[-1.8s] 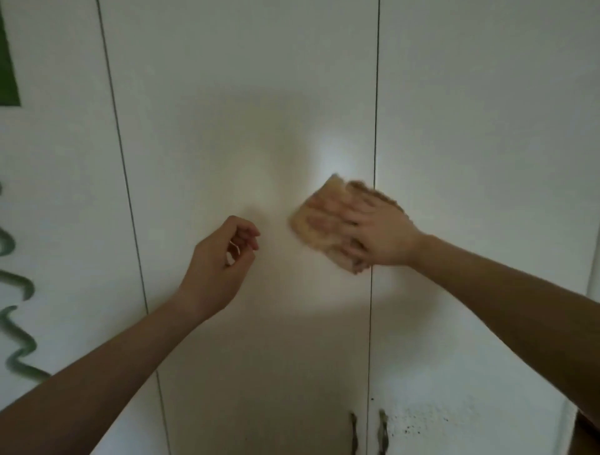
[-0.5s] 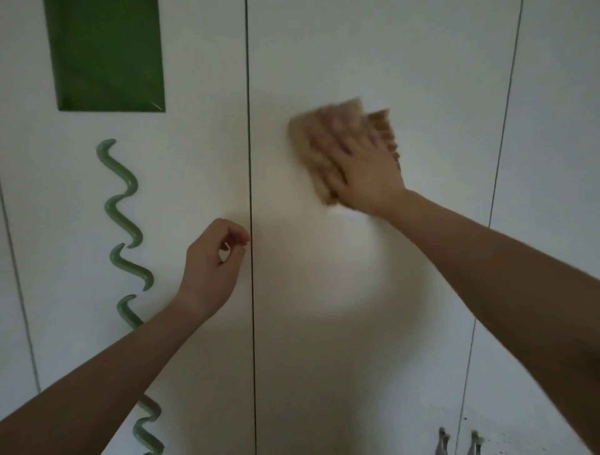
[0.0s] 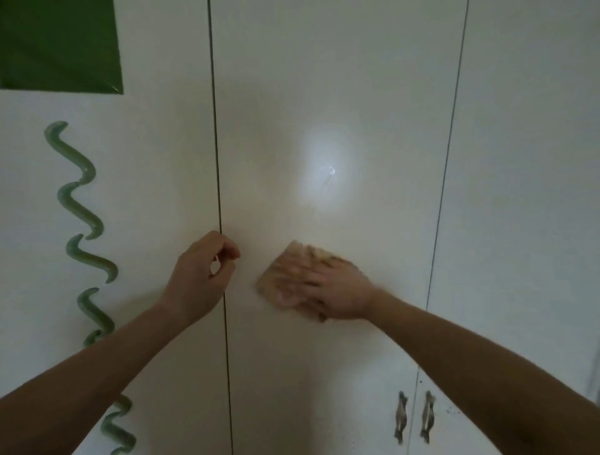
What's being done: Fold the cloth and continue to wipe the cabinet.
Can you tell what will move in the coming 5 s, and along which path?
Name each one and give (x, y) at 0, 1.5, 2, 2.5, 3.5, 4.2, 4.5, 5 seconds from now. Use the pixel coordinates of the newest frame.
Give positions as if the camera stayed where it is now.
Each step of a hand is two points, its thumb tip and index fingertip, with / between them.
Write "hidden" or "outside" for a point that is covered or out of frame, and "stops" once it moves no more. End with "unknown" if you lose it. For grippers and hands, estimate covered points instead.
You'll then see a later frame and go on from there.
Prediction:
tan striped cloth: (305, 279) (478, 277) (586, 169) outside (482, 330) (370, 382) (339, 240) (277, 314)
left hand: (228, 262)/(235, 258) (470, 223)/(480, 222) (514, 221)/(523, 220) (554, 228)/(561, 231) (489, 274)/(486, 276) (284, 319)/(287, 323) (266, 304)/(270, 309) (224, 322)/(231, 326)
right hand: (301, 296)/(282, 280) (474, 299)/(458, 280) (563, 183)/(570, 150) outside/(596, 178) (485, 347)/(464, 335) (376, 394)/(350, 387) (325, 254)/(321, 228) (284, 319)/(257, 312)

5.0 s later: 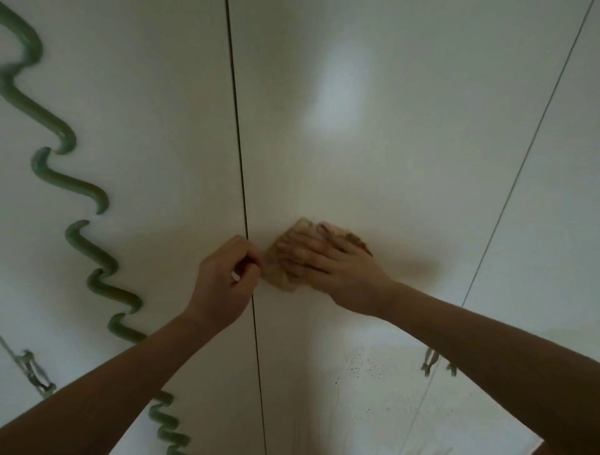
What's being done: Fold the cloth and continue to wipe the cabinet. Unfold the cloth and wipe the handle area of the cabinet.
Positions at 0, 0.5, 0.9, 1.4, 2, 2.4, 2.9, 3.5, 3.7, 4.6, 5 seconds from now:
tan striped cloth: (311, 253) (294, 333) (352, 268) (358, 270) (455, 345) (582, 349) outside (560, 324) (521, 356) (503, 318) (477, 299)
left hand: (251, 263)/(259, 268) (233, 270)/(240, 270) (325, 235)/(329, 242) (365, 178)/(372, 190) (485, 245)/(471, 251) (563, 260)/(562, 262) (561, 213)/(573, 227) (465, 315)/(446, 306) (485, 271)/(447, 255) (421, 249)/(436, 217) (392, 263)/(396, 249)
right hand: (319, 259)/(286, 250) (307, 336)/(287, 325) (342, 296)/(313, 288) (413, 234)/(406, 229) (479, 221)/(461, 251) (594, 254)/(548, 264) outside outside (591, 232)/(577, 247) (549, 327)/(529, 267) (547, 223)/(534, 236)

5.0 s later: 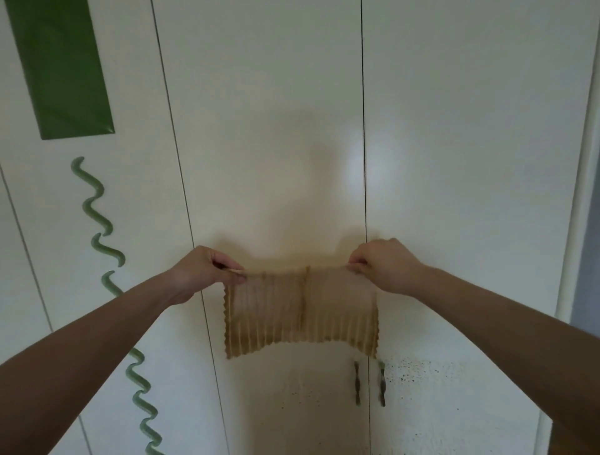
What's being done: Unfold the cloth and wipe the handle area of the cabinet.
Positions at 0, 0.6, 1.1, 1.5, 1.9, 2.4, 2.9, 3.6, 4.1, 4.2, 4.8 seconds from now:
tan striped cloth: (302, 308) (272, 328) (257, 328) (261, 323) (262, 324) (264, 367) (260, 433) (239, 380) (255, 429) (264, 436) (288, 376)
left hand: (242, 284)/(243, 276) (223, 317)/(232, 314) (215, 310)/(211, 304) (247, 316)/(248, 298) (259, 330)/(249, 303) (260, 373)/(250, 348) (256, 432)/(248, 409) (232, 381)/(225, 357) (250, 428)/(241, 404) (259, 436)/(252, 412) (279, 376)/(279, 354)
right hand: (349, 260)/(355, 269) (316, 302)/(313, 297) (293, 307)/(292, 293) (290, 304)/(287, 290) (273, 323)/(272, 298) (275, 365)/(276, 342) (269, 428)/(268, 407) (247, 379)/(248, 356) (264, 422)/(261, 401) (274, 430)/(272, 409) (301, 373)/(304, 350)

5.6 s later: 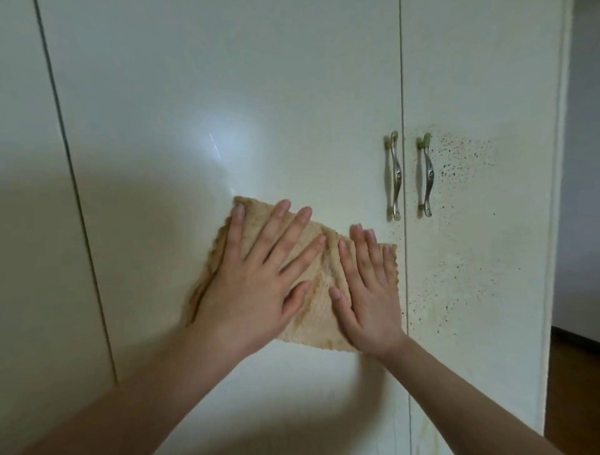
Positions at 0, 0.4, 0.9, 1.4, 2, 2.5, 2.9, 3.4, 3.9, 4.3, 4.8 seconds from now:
tan striped cloth: (305, 281) (346, 316) (417, 265) (474, 261) (479, 250) (482, 113) (507, 164) (513, 283) (477, 166) (495, 255) (470, 362)
left hand: (306, 280)/(318, 231) (345, 323)/(355, 274) (398, 272)/(408, 239) (455, 273)/(454, 243) (465, 263)/(462, 232) (481, 121)/(478, 85) (509, 168)/(513, 137) (504, 288)/(516, 257) (481, 169)/(476, 130) (496, 268)/(496, 235) (449, 376)/(458, 345)
right hand: (336, 281)/(346, 236) (371, 308)/(386, 265) (427, 253)/(438, 214) (474, 252)/(480, 216) (484, 239)/(485, 204) (498, 105)/(504, 61) (523, 161)/(533, 127) (521, 276)/(525, 246) (493, 159)/(499, 125) (507, 249)/(513, 218) (470, 352)/(478, 317)

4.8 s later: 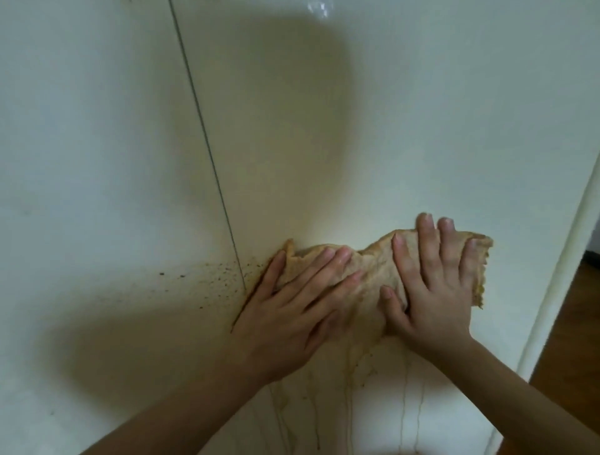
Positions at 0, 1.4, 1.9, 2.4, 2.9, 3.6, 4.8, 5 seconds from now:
tan striped cloth: (366, 291) hidden outside outside outside outside outside outside

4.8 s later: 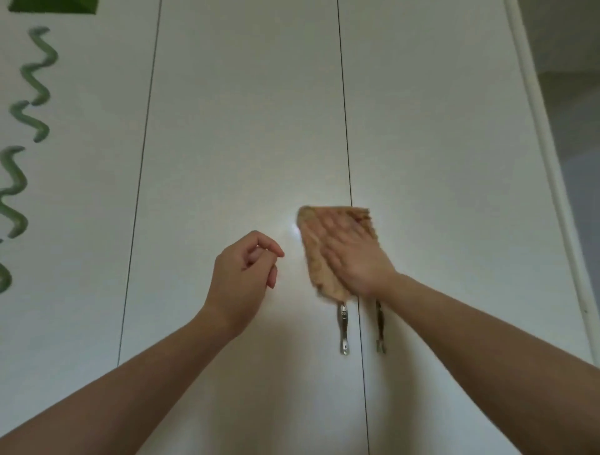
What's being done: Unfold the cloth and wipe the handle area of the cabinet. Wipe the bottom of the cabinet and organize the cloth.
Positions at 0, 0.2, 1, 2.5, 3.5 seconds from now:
tan striped cloth: (336, 248) (444, 239) (465, 365) (299, 428) outside
left hand: (264, 257)/(279, 259) (252, 265)/(266, 267) (281, 303)/(295, 307) outside outside
right hand: (320, 253)/(310, 222) (433, 232)/(443, 206) (449, 381)/(430, 335) (282, 450)/(263, 407) outside

